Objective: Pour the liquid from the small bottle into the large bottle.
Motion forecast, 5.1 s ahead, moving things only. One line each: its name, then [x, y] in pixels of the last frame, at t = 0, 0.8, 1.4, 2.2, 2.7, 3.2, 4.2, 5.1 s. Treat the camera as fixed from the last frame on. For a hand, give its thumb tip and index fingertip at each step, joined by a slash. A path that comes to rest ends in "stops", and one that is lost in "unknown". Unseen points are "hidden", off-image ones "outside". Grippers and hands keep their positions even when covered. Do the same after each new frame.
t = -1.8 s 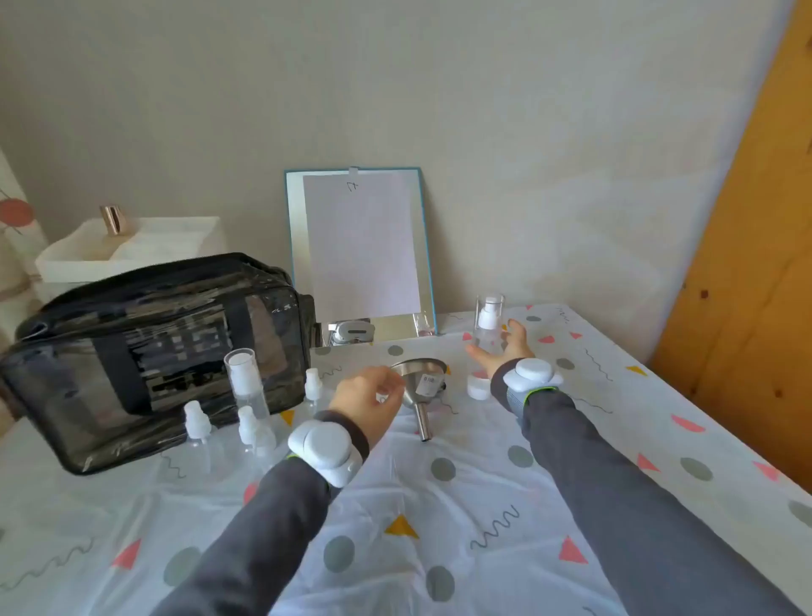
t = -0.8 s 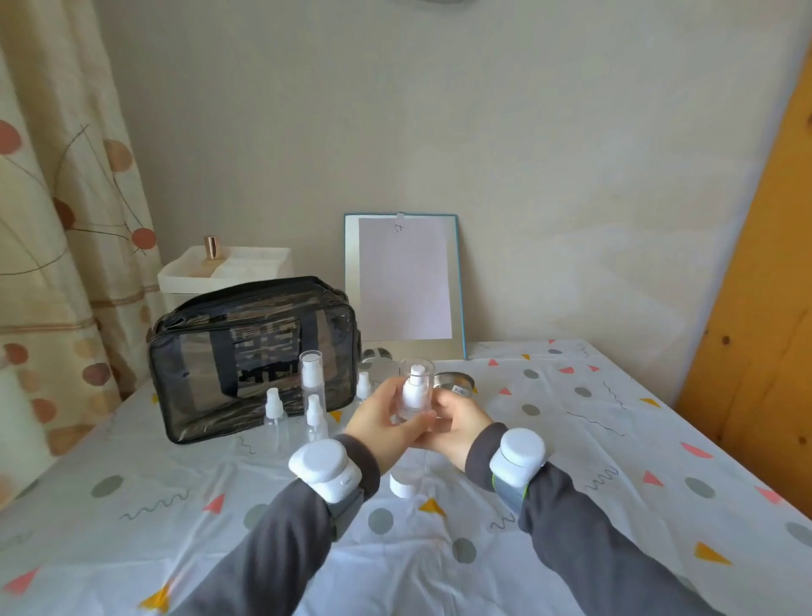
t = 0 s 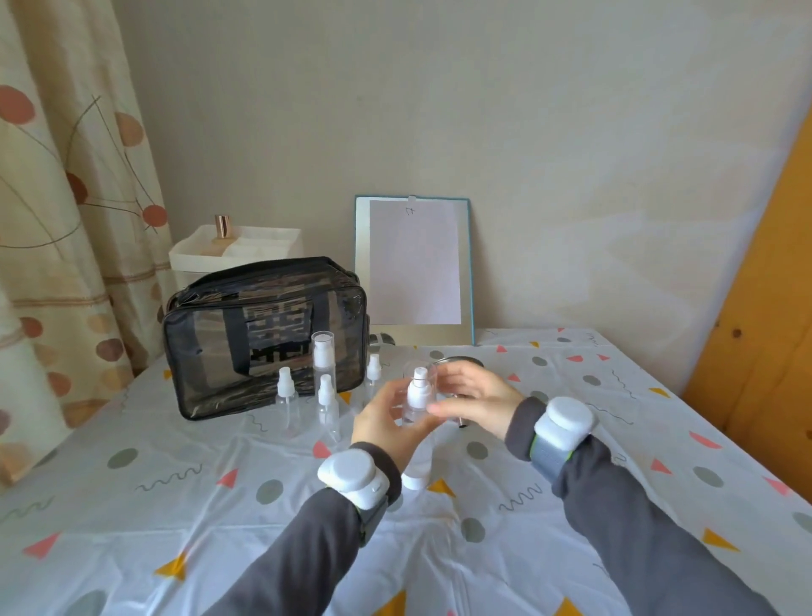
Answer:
wide clear bottle with white base: [417, 450] [419, 451] [419, 449] [424, 448] [420, 447] [419, 408] [439, 427] [465, 449]
wide clear plastic cap: [421, 385] [424, 380] [423, 379] [423, 373] [425, 370] [419, 349] [501, 356] [605, 430]
short white pump head: [420, 389] [425, 382] [424, 382] [424, 378] [426, 372] [420, 352] [446, 379] [471, 394]
left hand: [443, 409]/[420, 380] [442, 425]/[428, 411] [435, 420]/[429, 394] [430, 407]/[415, 395] [440, 405]/[425, 390] [430, 387]/[421, 376] [473, 405]/[450, 388] [497, 420]/[476, 406]
right hand: [424, 410]/[426, 373] [404, 395]/[417, 380] [408, 398]/[413, 371] [399, 391]/[420, 377] [404, 384]/[416, 375] [402, 368]/[407, 354] [483, 350]/[494, 344] [591, 438]/[610, 415]

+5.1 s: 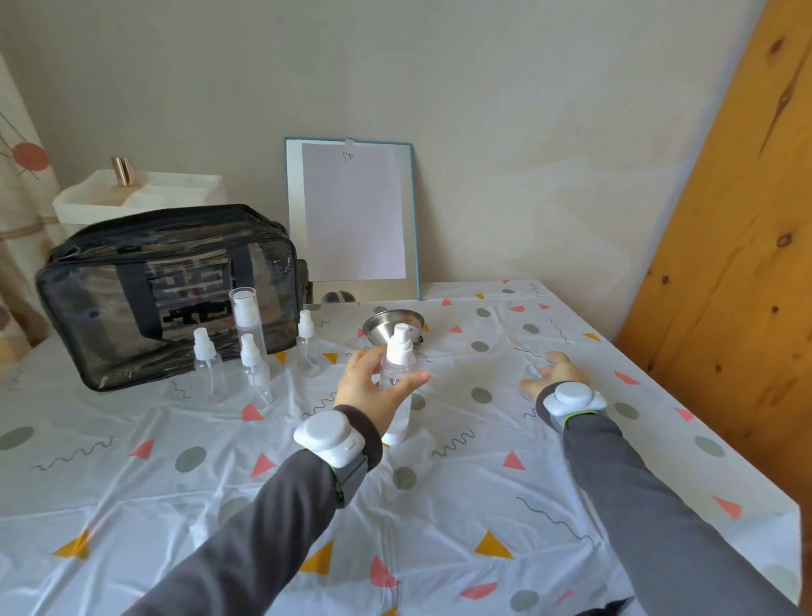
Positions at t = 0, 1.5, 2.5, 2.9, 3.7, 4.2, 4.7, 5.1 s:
wide clear bottle with white base: [396, 401] [333, 390] [333, 410] [334, 409] [335, 410] [333, 409] [346, 400] [361, 399]
short white pump head: [401, 345] [311, 336] [312, 343] [303, 343] [311, 341] [335, 300] [467, 343] [492, 350]
left hand: [427, 370]/[407, 358] [351, 374]/[328, 361] [356, 385]/[342, 358] [356, 388]/[340, 360] [356, 388]/[339, 363] [359, 388]/[337, 364] [369, 381]/[344, 351] [384, 379]/[362, 347]
right hand: [524, 382]/[543, 360] [306, 347]/[324, 328] [301, 361]/[317, 320] [329, 361]/[335, 342] [314, 358]/[326, 328] [343, 316]/[369, 286] [479, 340]/[480, 327] [501, 354]/[496, 346]

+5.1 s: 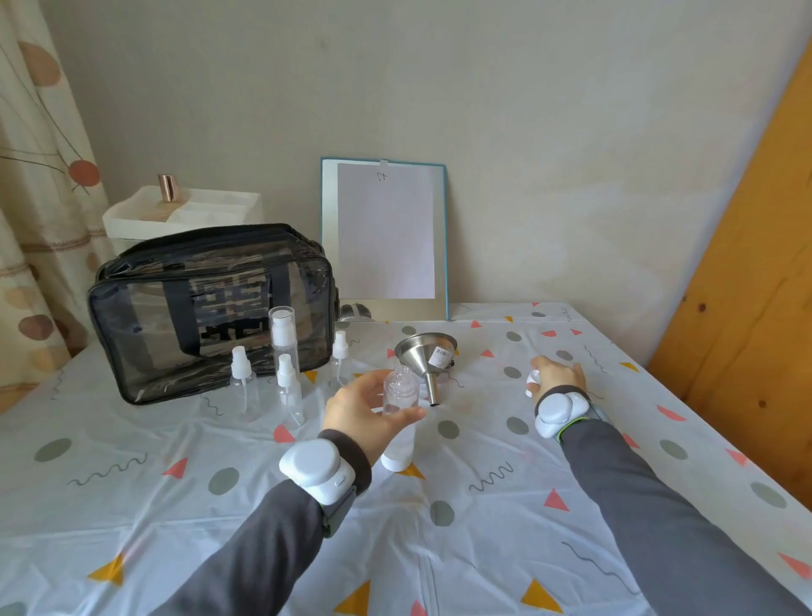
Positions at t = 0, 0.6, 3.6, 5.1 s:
left hand: [425, 408]/[400, 372] [426, 405]/[401, 371] [410, 445]/[374, 361] unknown
right hand: [538, 383]/[532, 373] [509, 381]/[518, 352] [381, 411]/[397, 364] unknown

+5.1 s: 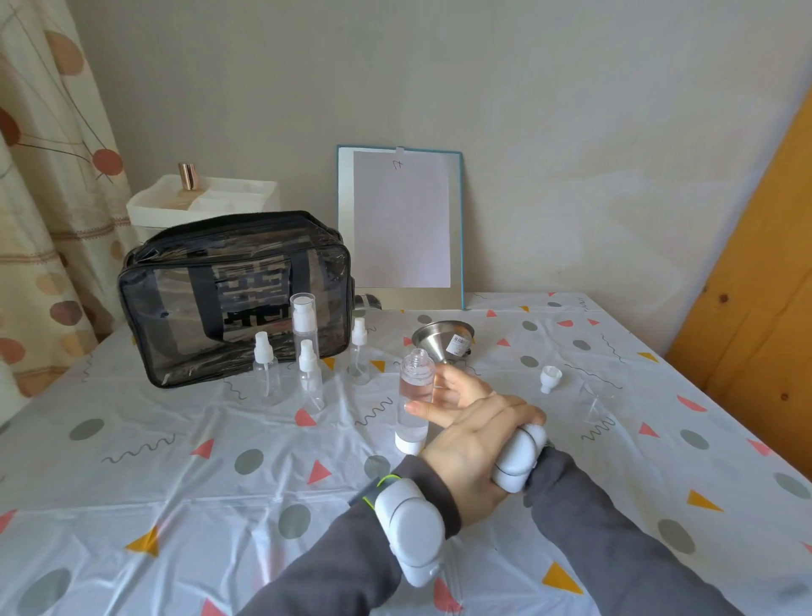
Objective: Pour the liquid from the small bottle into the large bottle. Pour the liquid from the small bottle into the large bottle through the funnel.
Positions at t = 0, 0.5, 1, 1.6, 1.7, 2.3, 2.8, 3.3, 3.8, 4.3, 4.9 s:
wide clear bottle with white base: hidden hidden [417, 401] [446, 383] [475, 363] [498, 345] [504, 351] stops
slim clear bottle with white base: [306, 342] [306, 342] [306, 342] [306, 342] [306, 342] [306, 342] [306, 342] [323, 341] [343, 341] [366, 341] [410, 428]
narrow clear plastic cap: [303, 309] [303, 309] [303, 309] [303, 309] [303, 309] [303, 309] [303, 309] [303, 309] [308, 303] [342, 279] [418, 377]
tall white pump head: [303, 315] [303, 315] [303, 315] [303, 315] [303, 315] [303, 315] [303, 315] [314, 307] [327, 297] [344, 284] [417, 382]

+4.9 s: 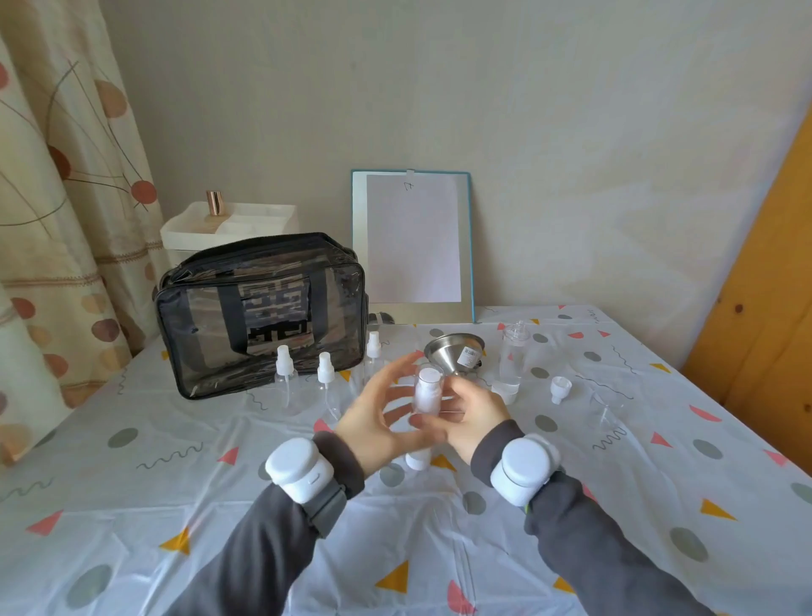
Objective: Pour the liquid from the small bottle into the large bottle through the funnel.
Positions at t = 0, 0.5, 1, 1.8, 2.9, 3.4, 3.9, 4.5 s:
slim clear bottle with white base: [422, 436] [424, 443] [423, 442] [422, 443] [427, 418] [429, 474] [418, 438] [419, 437]
narrow clear plastic cap: [429, 385] [427, 385] [428, 384] [426, 385] [433, 357] [448, 349] [463, 352] [464, 348]
tall white pump head: [429, 390] [427, 390] [428, 390] [426, 388] [432, 365] [437, 398] [421, 388] [421, 387]
left hand: [440, 432]/[422, 355] [435, 429]/[428, 405] [437, 424]/[432, 406] [436, 426]/[428, 407] [442, 407]/[438, 389] [442, 451]/[452, 434] [439, 421]/[425, 394] [440, 427]/[409, 377]
right hand: [409, 416]/[418, 388] [402, 405]/[422, 383] [413, 404]/[416, 384] [404, 411]/[417, 387] [408, 377]/[415, 378] [429, 360]/[424, 368] [451, 353]/[447, 360] [454, 344]/[463, 326]

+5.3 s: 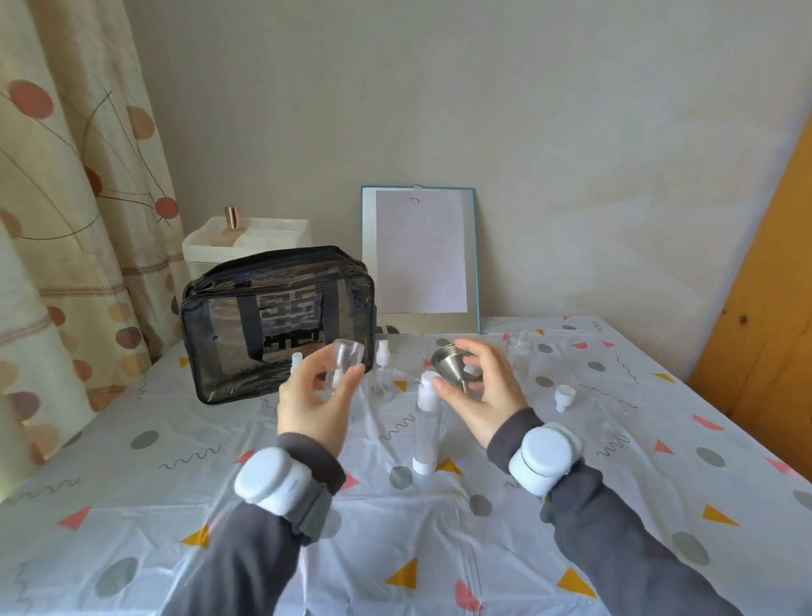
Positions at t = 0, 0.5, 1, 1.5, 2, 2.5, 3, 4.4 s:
narrow clear plastic cap: [345, 359] [285, 428] [293, 441] hidden hidden hidden hidden hidden
left hand: [356, 363]/[338, 344] [311, 428]/[291, 416] [312, 460]/[280, 429] [441, 433]/[410, 390] [444, 423]/[436, 405] [445, 422]/[433, 406] [449, 425]/[430, 404] [428, 388]/[427, 361]
right hand: [432, 381]/[451, 342] [413, 402]/[428, 366] [413, 404]/[422, 374] [405, 404]/[424, 378] [416, 404]/[419, 389] [417, 403]/[428, 370] [433, 405]/[446, 373] [434, 383]/[443, 355]

